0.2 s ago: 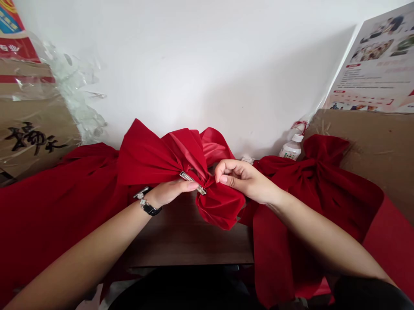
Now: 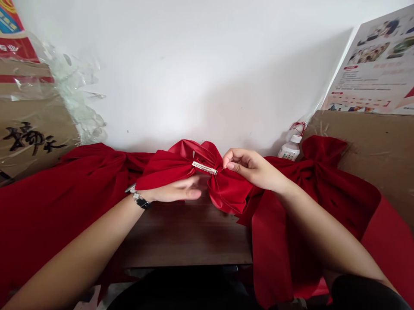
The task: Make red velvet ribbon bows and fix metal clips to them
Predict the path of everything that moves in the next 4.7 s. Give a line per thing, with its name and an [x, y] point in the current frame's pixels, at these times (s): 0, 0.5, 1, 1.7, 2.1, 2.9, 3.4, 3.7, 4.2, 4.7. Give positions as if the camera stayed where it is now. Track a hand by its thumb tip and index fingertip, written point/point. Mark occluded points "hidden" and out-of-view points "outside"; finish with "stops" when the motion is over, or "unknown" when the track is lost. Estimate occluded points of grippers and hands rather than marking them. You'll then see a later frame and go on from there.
red velvet bow with metal clip: [202, 174] [199, 173] [196, 199] [197, 196] [197, 200] [200, 187] [201, 187] [204, 188] stops
sewing needle with red thread: [221, 167] [212, 174] [206, 184] [210, 181] [209, 188] [210, 178] [219, 168] [206, 178] hidden hidden
left hand: [199, 197]/[212, 185] [186, 168]/[193, 150] [194, 206]/[205, 193] [204, 197]/[206, 188] [205, 204]/[204, 202] [206, 181]/[206, 166] [207, 182]/[207, 164] [209, 184]/[208, 165] [209, 186]/[212, 168] [205, 173]/[209, 171]
right hand: [224, 165]/[225, 170] [218, 171]/[214, 175] [211, 180]/[208, 186] [214, 177]/[212, 182] [212, 184]/[211, 190] [215, 176]/[211, 180] [218, 172]/[215, 175] [207, 180]/[209, 182] [206, 182]/[209, 184] [205, 188]/[209, 187]

